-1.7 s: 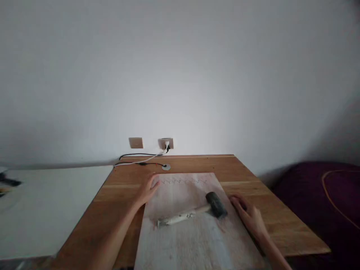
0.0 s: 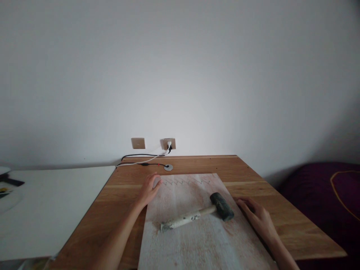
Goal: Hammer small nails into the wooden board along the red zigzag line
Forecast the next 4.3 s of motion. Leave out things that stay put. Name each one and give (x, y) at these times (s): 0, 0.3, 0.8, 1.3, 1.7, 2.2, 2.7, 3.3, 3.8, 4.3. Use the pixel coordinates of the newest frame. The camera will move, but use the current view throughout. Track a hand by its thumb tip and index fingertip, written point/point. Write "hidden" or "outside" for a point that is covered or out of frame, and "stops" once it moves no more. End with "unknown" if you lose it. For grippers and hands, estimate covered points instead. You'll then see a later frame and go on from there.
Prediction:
black rubber mallet with pale handle: (201, 213) (201, 213) (201, 213) (201, 213) (201, 213) (201, 213) (201, 213) (207, 228) (210, 232) (210, 232)
left hand: (160, 180)/(160, 178) (160, 181)/(159, 175) (159, 181)/(159, 177) (161, 181)/(161, 175) (161, 180)/(161, 176) (161, 180)/(163, 180) (164, 186)/(167, 186) (166, 188)/(168, 187) (164, 188)/(168, 188) (165, 189)/(167, 190)
right hand: (236, 200)/(236, 201) (237, 201)/(237, 202) (237, 203)/(237, 202) (234, 205)/(234, 201) (236, 203)/(235, 203) (237, 200)/(235, 205) (208, 187)/(207, 186) (207, 241)/(197, 242) (208, 186)/(207, 180) (205, 188)/(205, 182)

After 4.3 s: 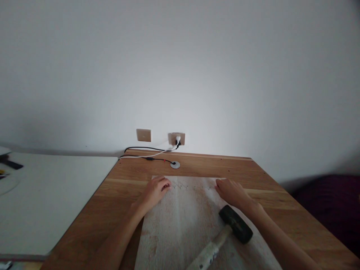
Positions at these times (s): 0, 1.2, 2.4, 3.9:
left hand: (169, 187)/(171, 189) (177, 186)/(179, 185) (174, 186)/(179, 188) (182, 198)/(181, 199)
right hand: (214, 191)/(214, 184) (204, 189)/(204, 182) (199, 196)/(198, 188) (198, 191)/(198, 183)

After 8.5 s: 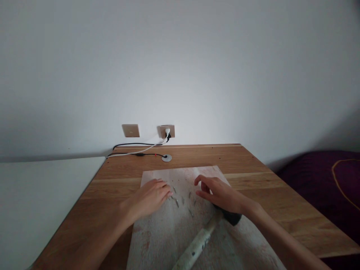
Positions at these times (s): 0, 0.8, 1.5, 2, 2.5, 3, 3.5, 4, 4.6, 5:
left hand: (171, 192)/(167, 198) (156, 202)/(152, 204) unknown
right hand: (196, 192)/(194, 188) (249, 205)/(248, 202) unknown

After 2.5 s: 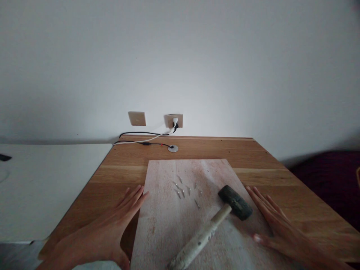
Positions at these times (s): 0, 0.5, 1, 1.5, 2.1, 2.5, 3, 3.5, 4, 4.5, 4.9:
pale wooden board: (196, 208) (196, 208) (196, 208) (195, 208) (192, 208) (189, 210) (183, 209) (173, 208) (153, 203) (141, 198) (146, 198)
right hand: (249, 231)/(249, 191) (246, 224)/(247, 191) (246, 223)/(247, 192) (245, 220)/(247, 191) (240, 225)/(245, 191) (237, 223)/(239, 190) (228, 221)/(230, 187) (216, 224)/(219, 188) (198, 227)/(195, 187) (186, 217)/(183, 183) (211, 210)/(207, 215)

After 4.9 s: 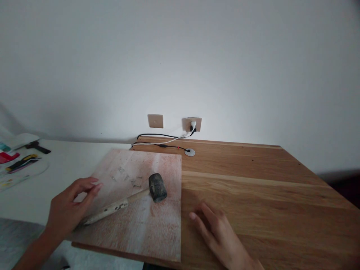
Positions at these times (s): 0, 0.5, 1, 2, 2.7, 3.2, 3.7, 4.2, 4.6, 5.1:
pale wooden board: (131, 191) (131, 191) (131, 191) (184, 210) (217, 221) (218, 216) stops
black rubber mallet with pale handle: (128, 200) (128, 200) (128, 200) (128, 200) (128, 200) (128, 200) (128, 200) (128, 200) (128, 200) (236, 239)
small silver nail: hidden hidden hidden (195, 188) (195, 188) (195, 188) (196, 189) (199, 186) (204, 187) (227, 184)
left hand: (97, 185)/(94, 185) (87, 177)/(84, 174) unknown
right hand: (192, 213)/(191, 219) (195, 221)/(188, 221) (188, 224)/(179, 219) (259, 242)/(248, 231) (319, 263)/(306, 250) unknown

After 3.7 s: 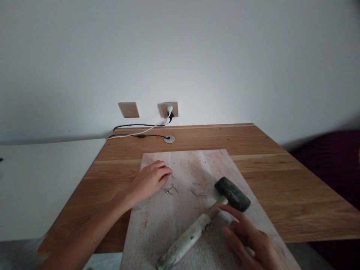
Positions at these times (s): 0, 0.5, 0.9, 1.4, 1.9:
black rubber mallet with pale handle: (209, 215) (209, 215) (209, 215) (209, 214) (229, 217)
small silver nail: (172, 176) (174, 173) (179, 173) (201, 166) (215, 158)
left hand: (167, 175)/(171, 177) (169, 175)/(171, 177) (169, 176)/(177, 176) (194, 171)/(201, 170) (210, 160)/(216, 160)
right hand: (227, 223)/(217, 208) (210, 222)/(203, 206) (205, 217)/(200, 204) (204, 212)/(201, 211) (224, 211)/(219, 220)

